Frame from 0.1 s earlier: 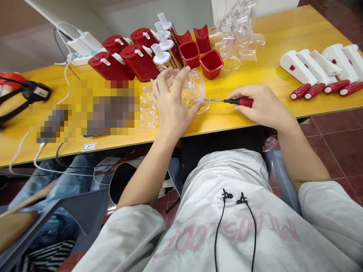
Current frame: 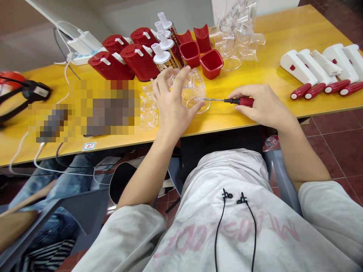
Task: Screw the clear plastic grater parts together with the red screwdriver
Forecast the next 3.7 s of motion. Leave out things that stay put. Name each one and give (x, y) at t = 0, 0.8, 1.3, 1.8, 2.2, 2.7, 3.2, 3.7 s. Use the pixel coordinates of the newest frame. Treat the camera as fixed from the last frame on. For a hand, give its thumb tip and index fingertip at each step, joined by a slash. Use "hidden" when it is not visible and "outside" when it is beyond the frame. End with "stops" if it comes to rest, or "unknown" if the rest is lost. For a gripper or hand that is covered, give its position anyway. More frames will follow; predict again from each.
red-handled screwdriver: (231, 100) (236, 97) (240, 62) (236, 78) (243, 80) (243, 82) stops
left hand: (209, 100)/(188, 70) (209, 105)/(190, 69) (206, 105)/(190, 69) (208, 101)/(186, 67) (206, 145)/(210, 143) (221, 146)/(224, 147) (223, 149)/(223, 150) (222, 150)/(221, 151)
right hand: (235, 109)/(224, 101) (238, 107)/(229, 97) (230, 69)/(233, 60) (233, 87)/(232, 79) (234, 88)/(241, 85) (234, 89)/(241, 86) (232, 91)/(241, 88) (234, 92)/(242, 88)

